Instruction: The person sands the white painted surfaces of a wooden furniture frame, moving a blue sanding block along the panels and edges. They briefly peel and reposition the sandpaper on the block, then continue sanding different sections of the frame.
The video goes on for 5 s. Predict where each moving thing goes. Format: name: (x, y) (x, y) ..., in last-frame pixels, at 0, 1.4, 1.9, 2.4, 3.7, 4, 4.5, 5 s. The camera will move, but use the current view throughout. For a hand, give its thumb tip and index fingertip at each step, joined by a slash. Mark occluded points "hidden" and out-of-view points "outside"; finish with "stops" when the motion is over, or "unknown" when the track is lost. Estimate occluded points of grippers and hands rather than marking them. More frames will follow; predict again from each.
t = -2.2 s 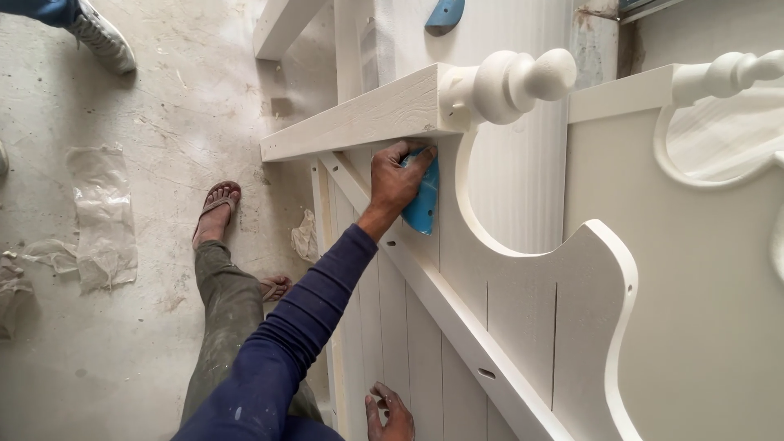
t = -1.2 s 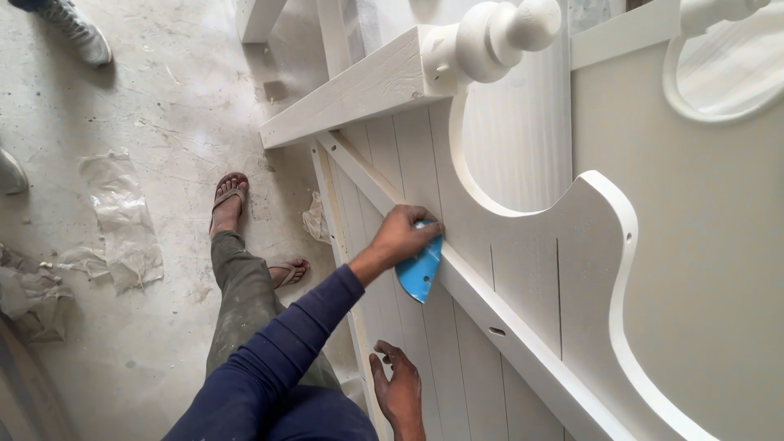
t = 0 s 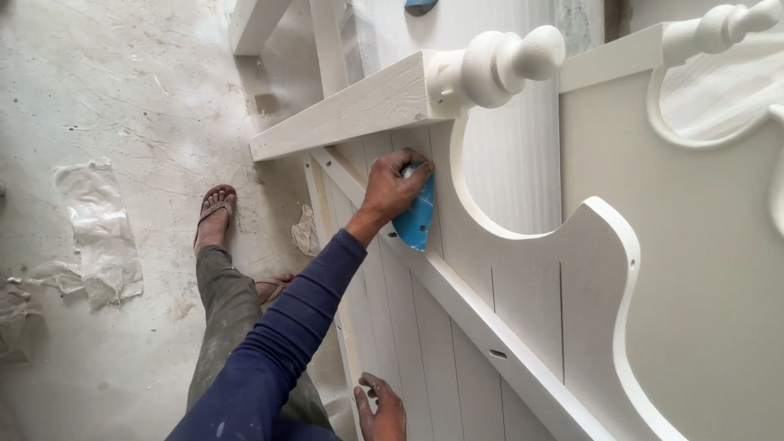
blue sanding block: (415, 213) (428, 241) (435, 181) (431, 213) (414, 254) (410, 231) (412, 254) (404, 203)
left hand: (430, 167)/(428, 167) (438, 196)/(436, 196) (439, 128)/(437, 130) (433, 156)/(430, 158) (452, 227)/(448, 224) (442, 197)/(444, 198) (452, 235)/(446, 229) (437, 175)/(434, 171)

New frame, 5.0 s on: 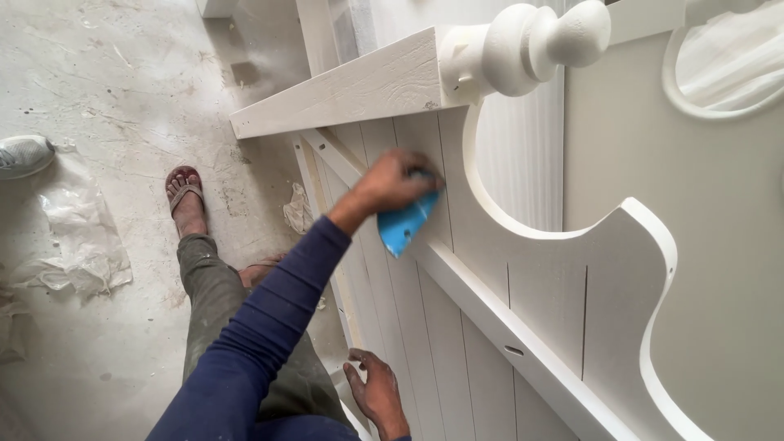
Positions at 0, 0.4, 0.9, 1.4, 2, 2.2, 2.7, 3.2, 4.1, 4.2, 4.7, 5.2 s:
blue sanding block: (405, 218) (428, 185) (427, 161) (419, 264) (396, 171) (397, 169) (396, 180) (388, 240) (404, 230) (407, 249) (396, 222) (397, 182)
left hand: (442, 189)/(437, 181) (441, 139)/(441, 135) (434, 100)/(431, 96) (448, 226)/(445, 220) (396, 126)/(395, 131) (394, 123)/(394, 122) (400, 134)/(397, 129) (404, 200)/(401, 197) (409, 181)/(407, 181) (412, 202)/(410, 200) (402, 183)/(399, 179) (397, 137)/(397, 133)
right hand: (345, 364)/(351, 353) (346, 364)/(353, 353) (353, 366)/(359, 355) (345, 357)/(352, 344) (337, 377)/(343, 365) (339, 379)/(345, 369) (339, 378)/(345, 368) (336, 373)/(342, 362) (333, 382)/(340, 371) (326, 373)/(333, 362) (335, 370)/(342, 360) (335, 371)/(343, 361)

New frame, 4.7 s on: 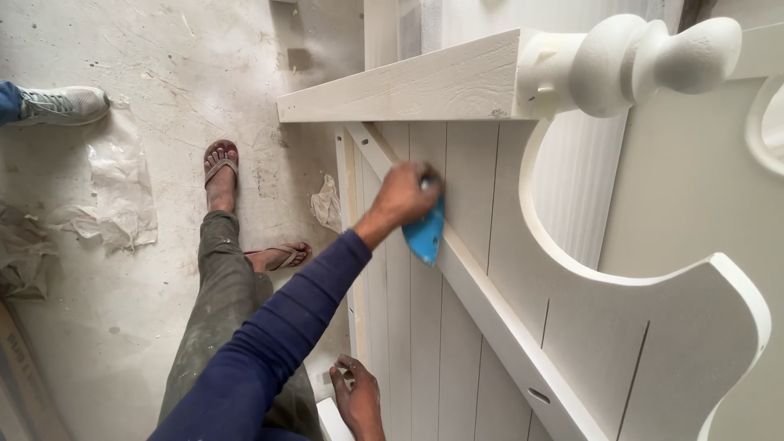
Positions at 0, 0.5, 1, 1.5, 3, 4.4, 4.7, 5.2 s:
blue sanding block: (425, 228) (435, 186) (422, 241) (394, 192) (392, 204) (393, 201) (394, 189) (389, 218)
left hand: (439, 188)/(436, 182) (445, 138)/(444, 134) (446, 210)/(443, 204) (403, 154)/(401, 155) (411, 169)/(404, 163) (402, 160)/(404, 154) (399, 146)/(401, 143) (404, 192)/(406, 189)

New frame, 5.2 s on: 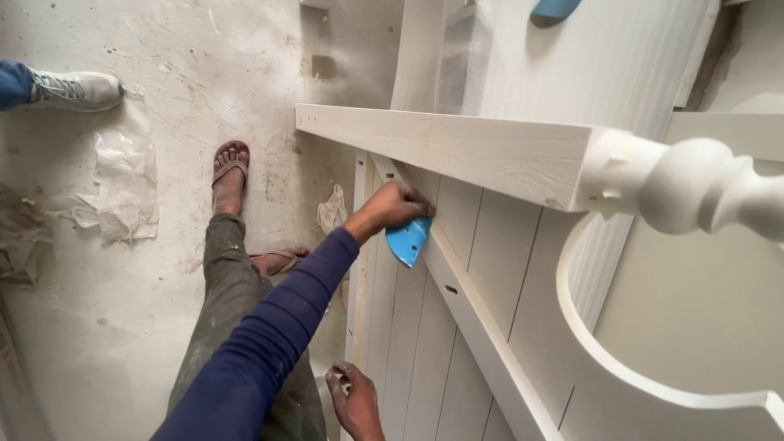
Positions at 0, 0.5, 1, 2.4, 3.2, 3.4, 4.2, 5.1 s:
blue sanding block: (409, 235) (352, 220) (361, 234) (362, 208) (350, 312) (357, 240) (389, 183) (370, 246)
left hand: (429, 211)/(429, 206) (357, 188)/(360, 192) (367, 211)/(367, 210) (362, 194)/(359, 186) (351, 297)/(348, 298) (359, 222)/(356, 224) (395, 157)/(390, 157) (373, 232)/(367, 223)
right hand: (329, 373)/(336, 363) (321, 373)/(328, 364) (335, 357)/(343, 350) (329, 366)/(331, 363) (321, 374)/(319, 372) (313, 375)/(309, 371) (309, 370)/(305, 370) (330, 391)/(325, 390)

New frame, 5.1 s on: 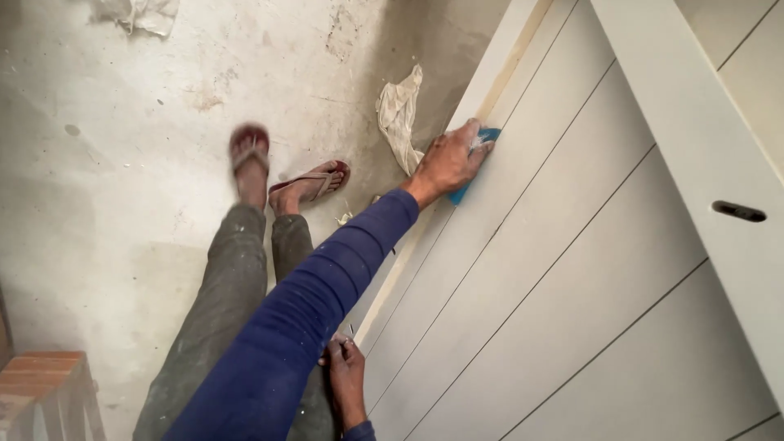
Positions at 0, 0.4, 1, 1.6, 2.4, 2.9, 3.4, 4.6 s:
blue sanding block: (473, 165) (464, 171) (472, 159) (475, 151) (444, 226) (431, 261) (438, 240) (429, 331)
left hand: (490, 144)/(481, 131) (480, 148)/(473, 146) (486, 141)/(480, 125) (490, 136)/(476, 135) (454, 217)/(445, 212) (437, 257)/(428, 247) (446, 249)/(437, 254) (433, 345)/(426, 335)
right hand: (333, 341)/(324, 337) (323, 354)/(316, 350) (323, 352)/(312, 356) (321, 348)/(310, 347) (314, 345)/(308, 341) (313, 371)/(307, 368) (308, 394)/(303, 384) unknown

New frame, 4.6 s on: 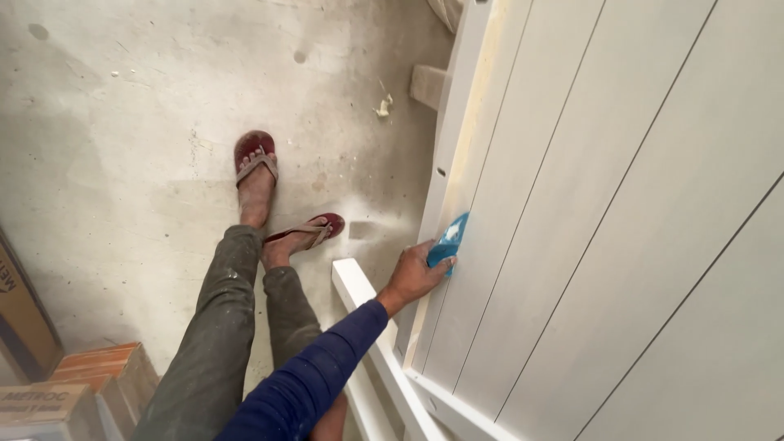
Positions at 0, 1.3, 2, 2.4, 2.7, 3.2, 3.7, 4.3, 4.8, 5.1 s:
blue sanding block: (447, 244) (411, 309) (307, 299) (340, 324) (348, 327) (395, 280) (408, 272) (406, 271) (403, 293) (400, 292)
left hand: (452, 258)/(444, 249) (412, 324)/(409, 324) (317, 316)/(313, 322) (342, 340)/(338, 345) (348, 336)/(347, 337) (399, 292)/(397, 283) (408, 294)/(402, 288) (407, 293)/(402, 291) (404, 312)/(399, 307) (402, 312)/(395, 316)

